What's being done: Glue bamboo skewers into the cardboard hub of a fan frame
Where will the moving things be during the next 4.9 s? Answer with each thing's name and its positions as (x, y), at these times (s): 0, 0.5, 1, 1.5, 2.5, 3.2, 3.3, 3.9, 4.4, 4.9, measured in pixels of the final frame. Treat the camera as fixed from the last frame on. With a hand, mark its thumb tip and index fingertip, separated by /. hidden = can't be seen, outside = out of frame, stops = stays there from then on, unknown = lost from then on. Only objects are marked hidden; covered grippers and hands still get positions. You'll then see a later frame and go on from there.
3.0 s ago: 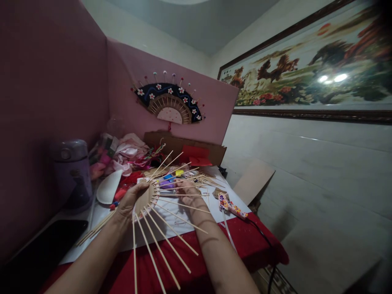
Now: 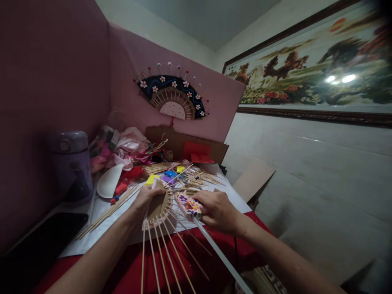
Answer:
right hand: (201, 212)/(193, 205) (200, 207)/(193, 205) (199, 201)/(191, 200) (201, 202)/(194, 203) (200, 202)/(195, 206) (199, 202)/(195, 205) (200, 202)/(196, 204) (199, 200)/(197, 205) (197, 200)/(197, 204) (203, 200)/(199, 201)

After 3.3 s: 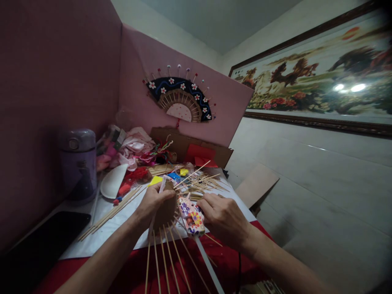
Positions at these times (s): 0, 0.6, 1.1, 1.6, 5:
floral hot glue gun: (192, 217) (192, 217) (193, 217) (197, 214) (232, 209)

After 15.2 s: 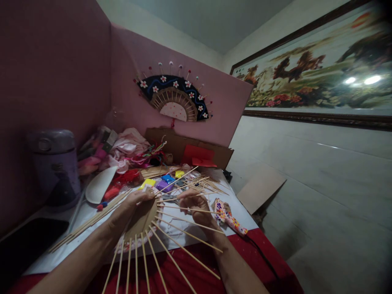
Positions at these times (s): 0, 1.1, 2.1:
fan frame with cardboard hub and bamboo ribs: (145, 219) (146, 213) (139, 199)
left hand: (155, 195)/(157, 200) (152, 197)/(157, 193) (147, 189)/(151, 184)

